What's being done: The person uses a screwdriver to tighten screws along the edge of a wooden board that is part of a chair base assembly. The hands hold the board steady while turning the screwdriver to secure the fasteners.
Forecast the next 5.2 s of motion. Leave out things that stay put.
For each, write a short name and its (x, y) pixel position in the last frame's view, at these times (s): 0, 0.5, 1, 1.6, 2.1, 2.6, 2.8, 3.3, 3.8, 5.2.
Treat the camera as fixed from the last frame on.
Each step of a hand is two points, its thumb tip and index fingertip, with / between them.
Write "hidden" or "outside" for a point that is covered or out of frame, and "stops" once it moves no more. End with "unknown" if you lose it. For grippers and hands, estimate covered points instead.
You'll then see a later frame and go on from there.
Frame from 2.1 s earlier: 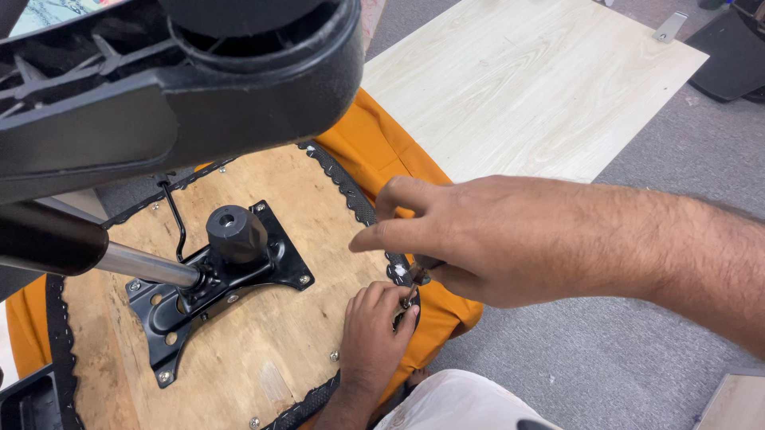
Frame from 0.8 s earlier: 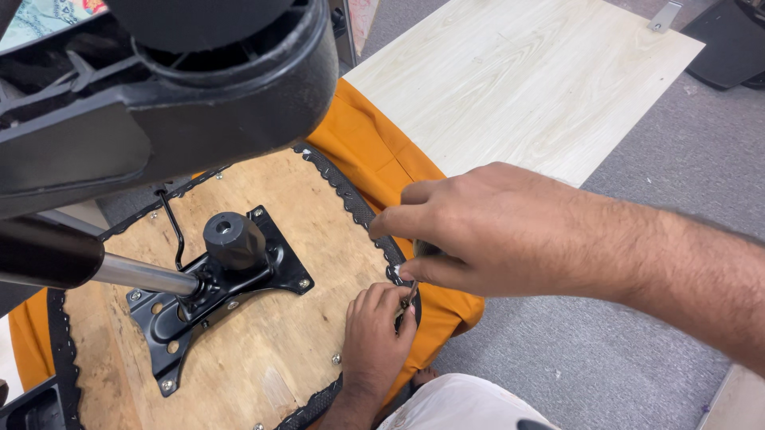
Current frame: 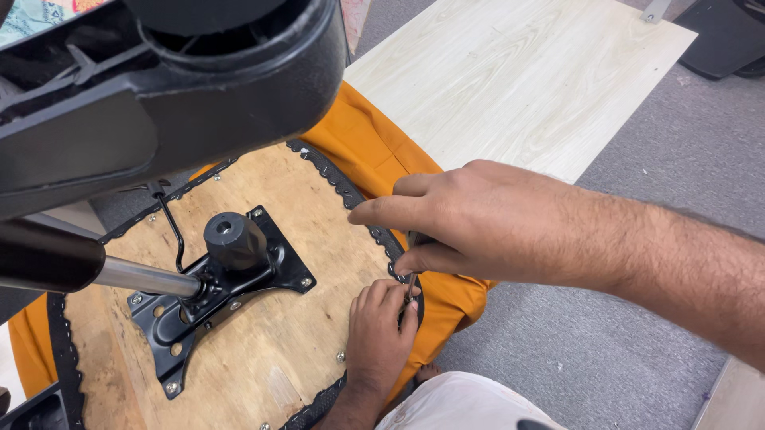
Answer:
black-handled screwdriver: (417, 247) (416, 249) (424, 252) (418, 248) (420, 248) (432, 247) (426, 246) (424, 244) (416, 245) (418, 263)
right hand: (406, 281)/(356, 219) (399, 274)/(335, 216) (415, 276)/(351, 209) (414, 276)/(385, 225) (418, 261)/(370, 220) (421, 265)/(370, 220) (414, 270)/(379, 214) (418, 268)/(363, 215) (411, 265)/(361, 220) (409, 269)/(392, 230)

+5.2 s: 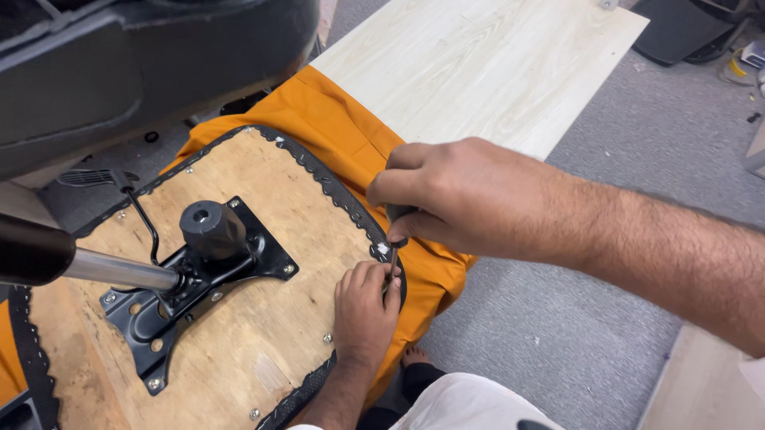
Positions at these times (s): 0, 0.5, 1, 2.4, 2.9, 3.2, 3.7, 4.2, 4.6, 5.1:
black-handled screwdriver: (399, 229) (393, 228) (395, 216) (398, 218) (400, 213) stops
right hand: (391, 236)/(372, 199) (398, 232)/(403, 199) (399, 238)/(377, 198) (412, 223)/(373, 194) (410, 217)/(377, 194) (422, 218)/(369, 195) (408, 221)/(371, 196) (411, 214)/(372, 195) (404, 227)/(409, 197) (410, 223)/(390, 200)

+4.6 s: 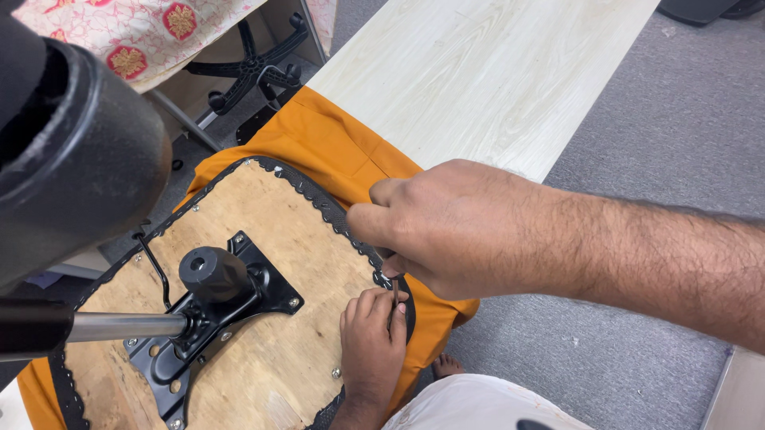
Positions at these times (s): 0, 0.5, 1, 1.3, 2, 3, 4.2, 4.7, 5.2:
black-handled screwdriver: (392, 256) (391, 259) (398, 256) (391, 259) (386, 265) (384, 267) (379, 270) (377, 271) (386, 267)
right hand: (396, 270)/(399, 238) (399, 270)/(377, 245) (391, 265)/(410, 228) (396, 288)/(375, 239) (385, 272)/(394, 240) (388, 280)/(396, 237) (376, 288)/(367, 248) (375, 292)/(367, 256) (385, 287)/(379, 250)

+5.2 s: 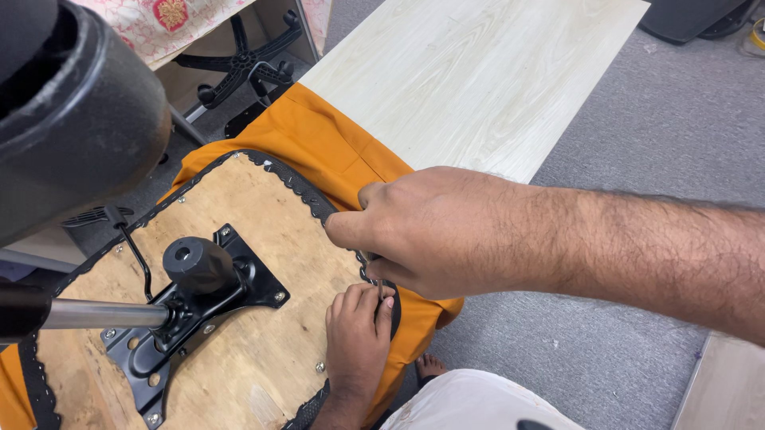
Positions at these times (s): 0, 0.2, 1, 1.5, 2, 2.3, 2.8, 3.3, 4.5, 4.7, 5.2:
black-handled screwdriver: (377, 258) (377, 264) (372, 257) (372, 256) (370, 258) (369, 257) (371, 268) (361, 260) (367, 271) (370, 263) (367, 277)
right hand: (376, 278)/(370, 241) (375, 274)/(370, 244) (375, 266)/(376, 238) (373, 273)/(367, 239) (368, 277)/(357, 248) (370, 275)/(365, 233) (368, 263)/(328, 239) (364, 273)/(365, 233) (364, 272)/(362, 262) (371, 258)/(344, 244) (371, 278)/(382, 256)

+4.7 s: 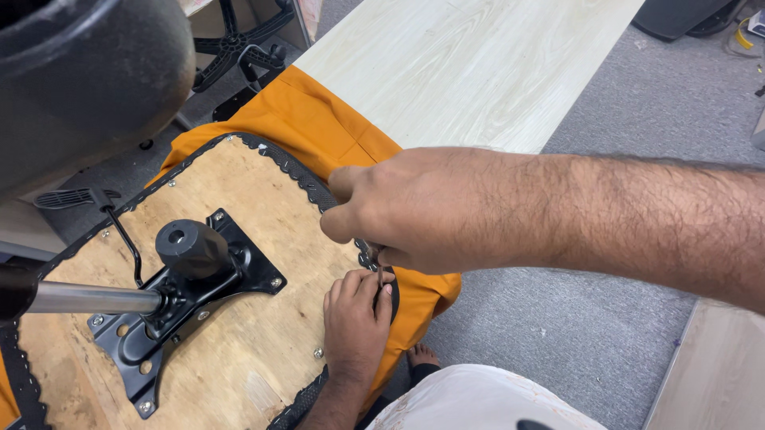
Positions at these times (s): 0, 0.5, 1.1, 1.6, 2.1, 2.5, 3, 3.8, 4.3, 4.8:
black-handled screwdriver: (377, 250) (373, 264) (384, 237) (382, 239) (395, 238) (382, 243) (385, 250) (381, 267) (377, 269) (373, 270)
right hand: (377, 244)/(349, 230) (377, 265)/(387, 243) (361, 299)/(306, 200) (383, 205)/(347, 129) (425, 16)/outside (399, 252)/(376, 221) (381, 261)/(406, 226) (397, 268)/(423, 247) (413, 259)/(413, 241) (405, 253)/(412, 251)

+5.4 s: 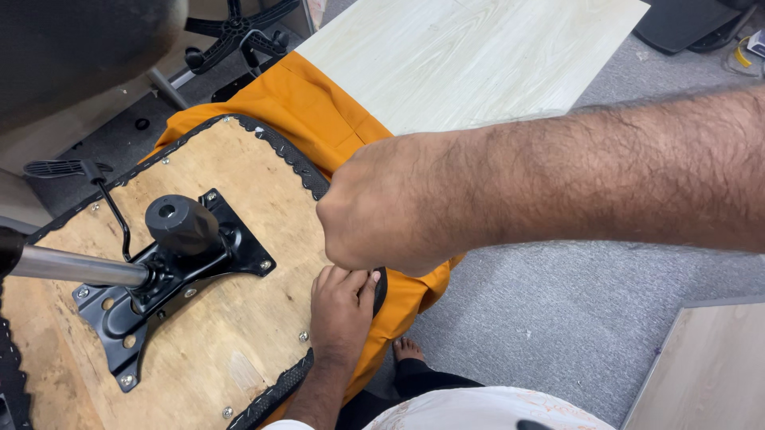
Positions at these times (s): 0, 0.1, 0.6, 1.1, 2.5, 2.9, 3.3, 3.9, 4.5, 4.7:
black-handled screwdriver: (362, 261) (362, 262) (364, 266) (359, 265) (370, 255) (361, 245) (343, 243) (338, 247) (330, 250) (335, 241)
left hand: (376, 277)/(370, 279) (376, 277)/(371, 268) (377, 273)/(373, 263) (373, 279)/(371, 266) (371, 277)/(366, 272) (373, 278)/(371, 271) (377, 277)/(377, 270) (381, 268)/(372, 269) stops
right hand: (400, 243)/(394, 237) (401, 241)/(402, 239) (375, 245)/(381, 241) (364, 248)/(355, 236) (358, 271)/(330, 244) (350, 248)/(338, 244) (339, 254)/(313, 245) (329, 260)/(305, 242) (307, 273)/(290, 248) (276, 232)/(256, 188)

